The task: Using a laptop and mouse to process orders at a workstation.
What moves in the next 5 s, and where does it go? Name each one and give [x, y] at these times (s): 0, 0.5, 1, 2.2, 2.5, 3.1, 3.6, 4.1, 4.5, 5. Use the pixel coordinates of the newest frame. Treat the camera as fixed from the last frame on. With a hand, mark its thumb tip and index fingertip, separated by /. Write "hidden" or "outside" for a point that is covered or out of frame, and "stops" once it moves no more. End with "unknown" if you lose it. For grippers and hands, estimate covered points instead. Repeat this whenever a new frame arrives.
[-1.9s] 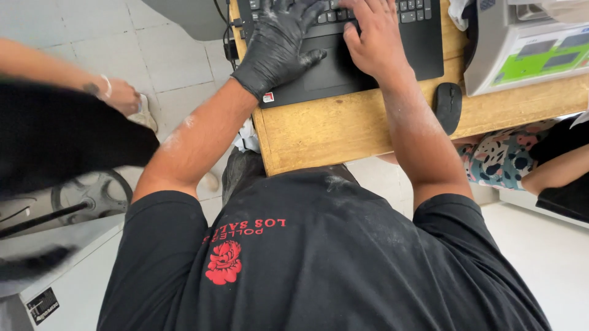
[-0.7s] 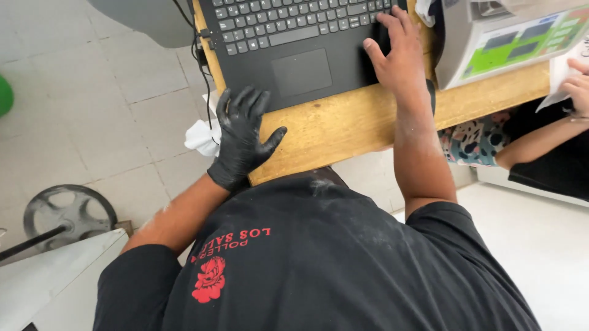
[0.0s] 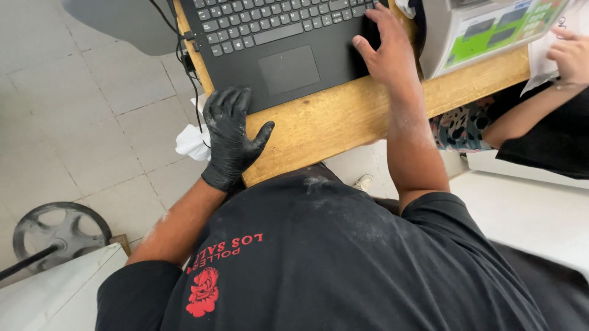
right hand: [358, 37]/[367, 12] [359, 40]/[368, 16] [362, 37]/[369, 13] [371, 37]/[388, 6] [383, 82]/[400, 61] [395, 90]/[412, 76] [392, 89]/[405, 78] stops

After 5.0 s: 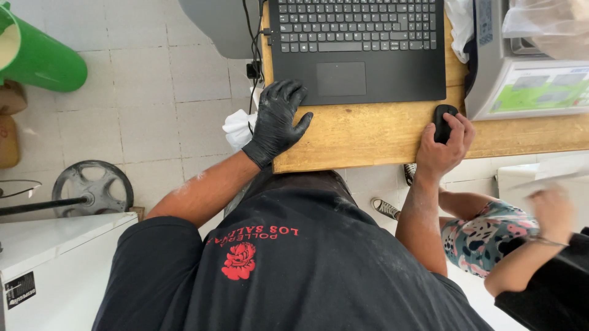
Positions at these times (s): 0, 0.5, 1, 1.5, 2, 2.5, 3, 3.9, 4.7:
right hand: [432, 123]/[446, 115] [436, 123]/[448, 117] [436, 125]/[451, 114] [439, 125]/[457, 116] [438, 128]/[453, 116] [438, 128]/[461, 113] [436, 127]/[456, 116] [437, 129]/[452, 117] [435, 129]/[449, 116]

